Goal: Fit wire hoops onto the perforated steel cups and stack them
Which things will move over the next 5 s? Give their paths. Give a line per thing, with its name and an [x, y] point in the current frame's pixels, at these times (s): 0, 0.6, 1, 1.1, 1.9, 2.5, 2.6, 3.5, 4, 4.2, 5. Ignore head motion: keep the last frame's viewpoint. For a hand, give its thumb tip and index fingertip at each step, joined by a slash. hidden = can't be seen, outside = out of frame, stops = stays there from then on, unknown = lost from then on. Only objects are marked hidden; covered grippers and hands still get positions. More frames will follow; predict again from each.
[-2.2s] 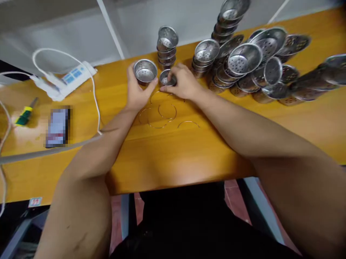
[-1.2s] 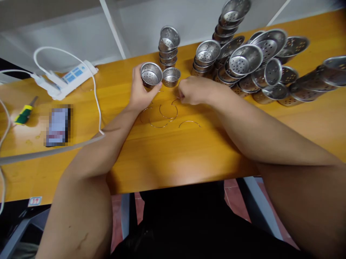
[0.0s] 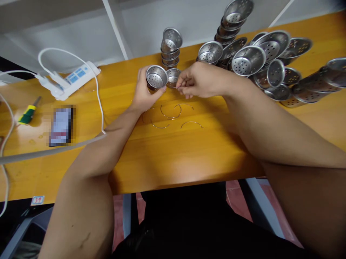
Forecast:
perforated steel cup: [156, 78] [160, 82] [161, 84] [158, 84] [161, 82] [163, 86] [163, 86] [161, 89] stops
thin wire hoop: [176, 89] [178, 78] [177, 78] [176, 78] [171, 77] [169, 81] [169, 81] [162, 89] stops
left hand: [165, 86]/[154, 68] [166, 92]/[158, 73] [168, 91]/[158, 75] [168, 91]/[157, 74] [166, 94]/[161, 73] [171, 98]/[165, 79] [171, 99]/[166, 78] [172, 100]/[166, 87] [170, 105]/[166, 86] [171, 103]/[165, 86] [170, 102]/[165, 86]
right hand: [179, 95]/[176, 94] [164, 83]/[167, 79] [164, 84]/[165, 80] [164, 83]/[166, 80] [161, 83]/[169, 82] [162, 85]/[172, 84] [162, 85]/[173, 84] [158, 89]/[166, 90] [161, 94]/[170, 86] [161, 93]/[171, 85] [161, 94]/[171, 88]

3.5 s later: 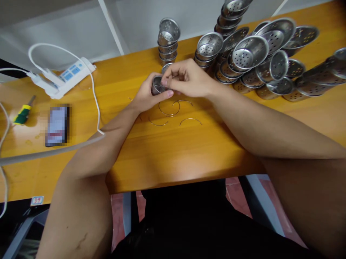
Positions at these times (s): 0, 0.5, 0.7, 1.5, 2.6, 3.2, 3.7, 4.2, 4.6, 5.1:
perforated steel cup: [158, 86] [159, 85] [158, 84] [158, 85] [156, 80] [157, 82] [157, 82] [166, 79] [179, 51] [194, 45]
thin wire hoop: [159, 86] [160, 86] [159, 85] [159, 85] [156, 83] [157, 84] [157, 84] [166, 78] [179, 51] hidden
left hand: [170, 96]/[163, 83] [168, 102]/[163, 82] [168, 99]/[163, 82] [168, 99]/[163, 82] [166, 94]/[158, 72] [166, 98]/[160, 74] [165, 99]/[161, 74] [172, 96]/[165, 73] [167, 92]/[163, 73] [165, 95]/[163, 76]
right hand: [154, 86]/[163, 86] [157, 90]/[167, 82] [157, 89]/[168, 81] [157, 91]/[168, 84] [155, 97]/[155, 89] [156, 97]/[158, 91] [157, 97]/[157, 88] [162, 100]/[159, 69] [174, 74]/[175, 37] unknown

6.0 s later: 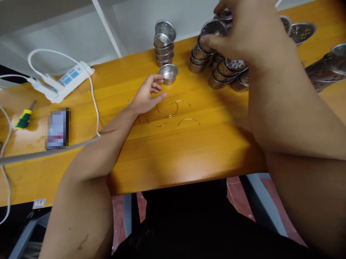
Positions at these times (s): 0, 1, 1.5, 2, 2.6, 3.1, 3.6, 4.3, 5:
perforated steel cup: [168, 74] [154, 83] [153, 80] [154, 82] [155, 83] [156, 83] [158, 84] [155, 84] [132, 68]
thin wire hoop: [189, 119] [189, 119] [189, 119] [189, 119] [187, 126] [187, 129] [193, 121] stops
thin wire hoop: [167, 116] [167, 116] [167, 116] [164, 116] [161, 121] [159, 121] [159, 121] [159, 122] hidden
thin wire hoop: [156, 127] [156, 127] [156, 127] [158, 129] [153, 139] stops
left hand: [165, 96]/[163, 79] [164, 92]/[152, 64] [161, 87]/[148, 64] [163, 87]/[155, 67] [164, 89]/[156, 72] [164, 93]/[157, 74] [163, 92]/[158, 76] [164, 94]/[159, 75] [140, 67]/[131, 61]
right hand: [195, 50]/[207, 17] [169, 84]/[159, 78] [178, 118]/[181, 110] [177, 122]/[164, 113] [164, 113]/[164, 119] [174, 119]/[173, 123] [173, 119]/[171, 123] [169, 124]/[155, 116] [157, 114]/[152, 113]

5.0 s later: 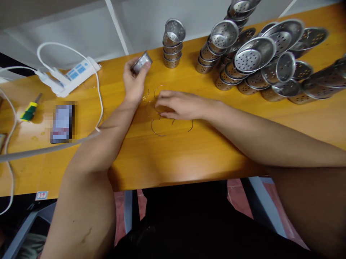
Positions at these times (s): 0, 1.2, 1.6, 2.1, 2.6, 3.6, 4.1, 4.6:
perforated steel cup: [142, 64] [141, 65] [144, 65] [149, 71] [155, 73] [163, 81] [164, 83] [160, 81]
thin wire hoop: hidden [161, 109] [162, 107] [168, 106] [172, 72] [170, 71] [165, 82] [163, 81]
left hand: [147, 65]/[137, 58] [138, 61]/[142, 62] [143, 68]/[147, 61] [154, 81]/[148, 63] [162, 86]/[153, 61] [169, 92]/[165, 72] [174, 98]/[166, 73] [171, 90]/[166, 79]
right hand: [162, 113]/[157, 112] [171, 112]/[171, 116] [170, 108]/[168, 109] [172, 104]/[170, 104] [169, 76]/[176, 74] [164, 75]/[168, 76] [159, 75]/[165, 76] [162, 79]/[172, 80]

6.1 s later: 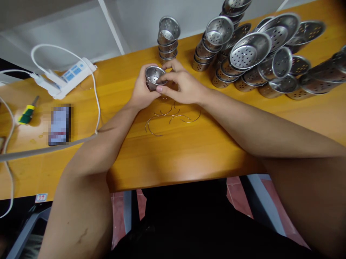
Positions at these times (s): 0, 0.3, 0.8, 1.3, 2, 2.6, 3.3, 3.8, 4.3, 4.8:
perforated steel cup: [155, 78] [155, 78] [156, 79] [186, 76] [193, 75] [200, 73] stops
perforated steel cup: [169, 28] [169, 28] [169, 28] [169, 28] [169, 28] [160, 22] [153, 73] [153, 74] [156, 76] [156, 77]
left hand: [166, 88]/[157, 66] [167, 89]/[158, 66] [168, 90]/[160, 68] [163, 90]/[157, 67] [164, 90]/[161, 73] [162, 86]/[154, 63] [163, 78]/[152, 56] [158, 83]/[150, 64] [162, 82]/[155, 63] [163, 85]/[155, 65]
right hand: [154, 91]/[156, 87] [152, 95]/[153, 86] [152, 98]/[155, 90] [177, 79]/[179, 78] [172, 60]/[170, 44] [160, 61]/[155, 51] [169, 94]/[158, 79] [183, 123]/[168, 111] [179, 112]/[178, 115] [180, 115]/[179, 114]

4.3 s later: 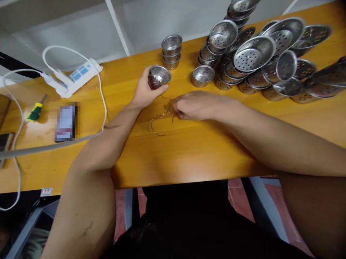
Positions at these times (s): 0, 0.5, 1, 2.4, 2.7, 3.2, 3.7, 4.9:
perforated steel cup: [159, 77] [160, 78] [162, 78] [160, 76] [162, 77] [163, 79] [166, 81] [171, 87]
thin wire hoop: [174, 105] [178, 100] [178, 104] [177, 78] [177, 79] [178, 75] [178, 77] [176, 82]
left hand: [166, 82]/[159, 64] [167, 86]/[159, 66] [167, 87]/[160, 70] [167, 88]/[158, 65] [169, 88]/[159, 66] [169, 89]/[161, 70] [169, 92]/[166, 73] [174, 105]/[172, 79]
right hand: [182, 113]/[180, 116] [183, 116]/[181, 115] [183, 112]/[183, 113] [171, 79]/[178, 79] [169, 80]/[178, 78] [168, 82]/[178, 77] [168, 80]/[177, 78] [169, 83]/[175, 84]

